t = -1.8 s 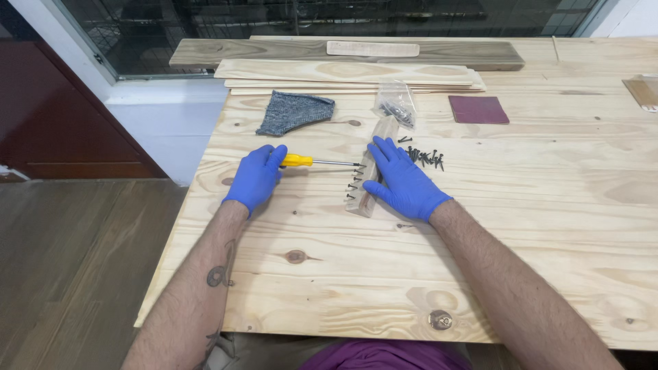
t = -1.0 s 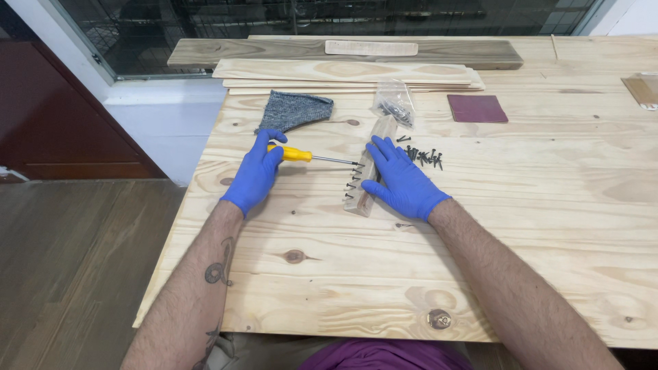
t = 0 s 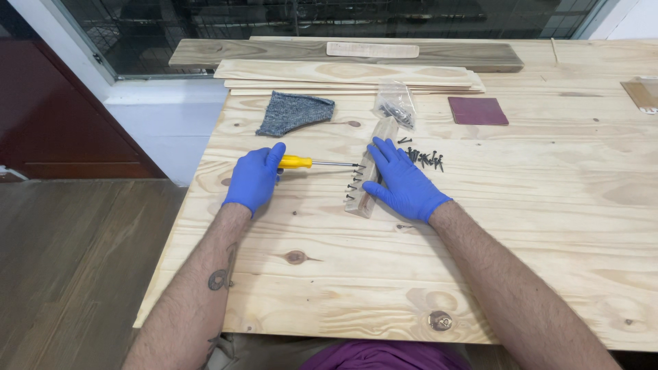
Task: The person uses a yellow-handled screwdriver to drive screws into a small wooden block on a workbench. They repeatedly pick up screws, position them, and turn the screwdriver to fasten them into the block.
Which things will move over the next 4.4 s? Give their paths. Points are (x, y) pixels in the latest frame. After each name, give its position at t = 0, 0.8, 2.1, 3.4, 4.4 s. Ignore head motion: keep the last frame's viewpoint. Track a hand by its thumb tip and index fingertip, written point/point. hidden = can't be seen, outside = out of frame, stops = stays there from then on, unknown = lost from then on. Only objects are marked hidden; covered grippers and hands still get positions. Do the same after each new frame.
left hand: (283, 144)/(280, 163) (284, 141)/(280, 132) (286, 142)/(283, 144) (285, 139)/(281, 160) (271, 133)/(274, 151)
right hand: (360, 183)/(370, 148) (362, 183)/(370, 148) (361, 183)/(370, 148) (357, 181)/(368, 148) (372, 177)/(363, 171)

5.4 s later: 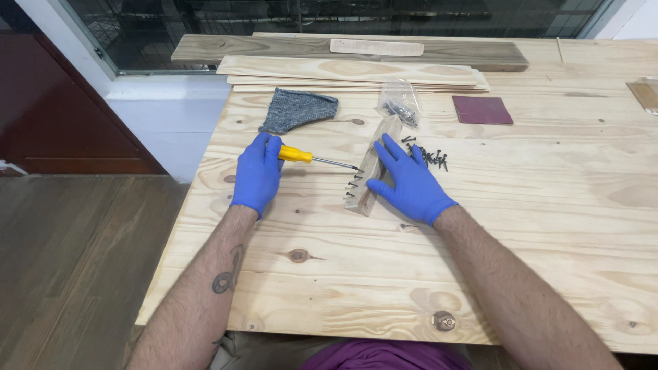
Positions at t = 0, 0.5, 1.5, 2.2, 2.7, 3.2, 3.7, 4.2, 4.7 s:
right hand: (362, 177)/(375, 147) (358, 190)/(374, 148) (357, 193)/(373, 149) stops

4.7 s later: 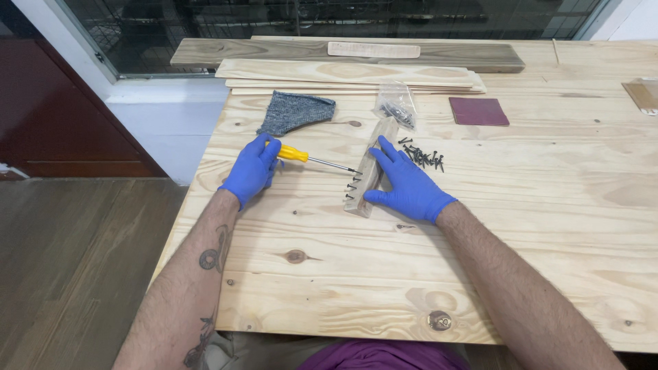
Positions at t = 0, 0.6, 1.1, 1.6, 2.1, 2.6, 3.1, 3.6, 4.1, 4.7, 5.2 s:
yellow-handled screwdriver: (302, 156) (302, 158) (301, 156) (302, 156) (301, 157) (299, 160) (299, 160) (300, 158) (299, 157) (290, 149) (302, 156)
left hand: (278, 141)/(280, 148) (281, 138)/(279, 154) (275, 141)/(280, 147) (272, 146)/(280, 139) (276, 161)/(272, 148) (269, 137)/(273, 157) (274, 136)/(275, 151) (278, 138)/(280, 149) (279, 139)/(281, 152) (261, 129)/(267, 146) (275, 134)/(278, 152)
right hand: (357, 197)/(371, 151) (356, 197)/(371, 151) (356, 196)/(371, 151) (356, 196)/(371, 151) (356, 197)/(371, 151) (356, 197)/(371, 151) (356, 197)/(371, 152) (356, 196)/(370, 150) (356, 191)/(371, 151) (357, 173)/(360, 162) (356, 171)/(351, 172)

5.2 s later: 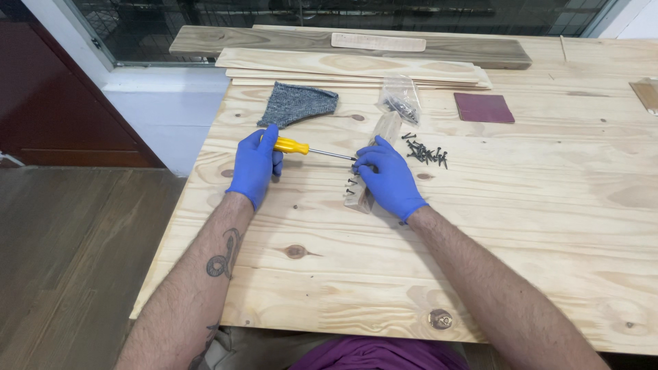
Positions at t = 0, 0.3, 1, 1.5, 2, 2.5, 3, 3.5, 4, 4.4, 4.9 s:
yellow-handled screwdriver: (303, 149) (306, 149) (305, 149) (326, 146) (302, 131) (302, 132) (297, 128) (294, 129) (310, 149) stops
left hand: (277, 126)/(279, 144) (280, 128)/(283, 146) (277, 128)/(285, 143) (298, 130)/(305, 136) (266, 122)/(276, 130) (266, 122)/(277, 131) (261, 123)/(270, 124) (261, 121)/(270, 124) (281, 128)/(288, 137) stops
right hand: (358, 166)/(353, 166) (357, 163)/(352, 166) (355, 163)/(350, 167) (364, 163)/(363, 153) (359, 163)/(360, 164) (359, 161)/(359, 159) (356, 162)/(358, 164) (350, 158)/(355, 161) (376, 157)/(379, 130) (363, 163)/(371, 141) (364, 161)/(373, 138)

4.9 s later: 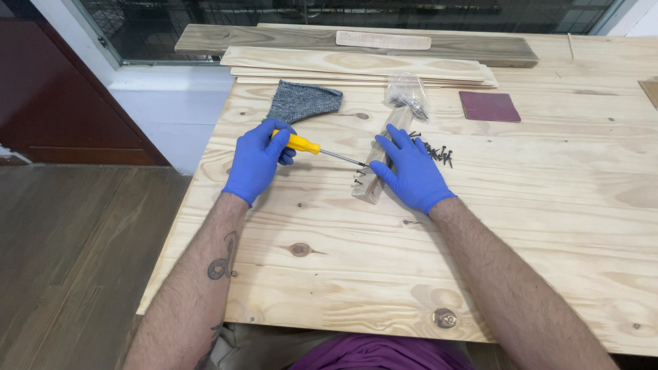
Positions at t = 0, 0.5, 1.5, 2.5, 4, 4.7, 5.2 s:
yellow-handled screwdriver: (314, 148) (316, 149) (311, 157) (309, 159) (309, 157) (309, 163) (312, 147)
left hand: (287, 130)/(293, 134) (289, 142)/(293, 135) (294, 137)/(292, 155) (289, 147)/(293, 158) (279, 128)/(296, 128) (286, 158)/(303, 157) (291, 134)/(291, 134)

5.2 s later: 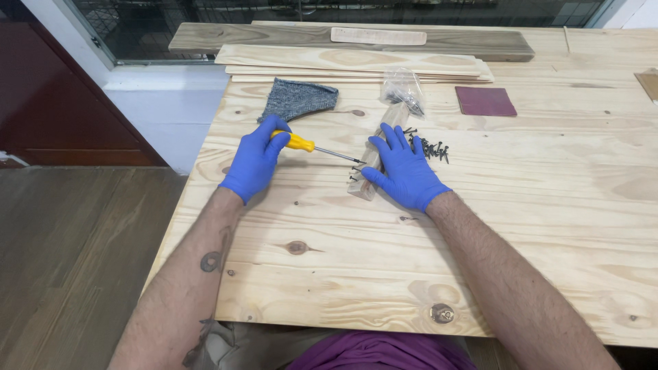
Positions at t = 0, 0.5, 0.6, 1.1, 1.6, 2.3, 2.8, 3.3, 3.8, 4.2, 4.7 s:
left hand: (288, 133)/(288, 133) (284, 138)/(287, 136) (285, 140)/(290, 133) (287, 138)/(288, 143) (283, 142)/(284, 159) (287, 142)/(291, 138) (281, 134)/(279, 147) (279, 140)/(277, 162) (278, 140)/(273, 163) (274, 129)/(273, 147) (274, 140)/(273, 160)

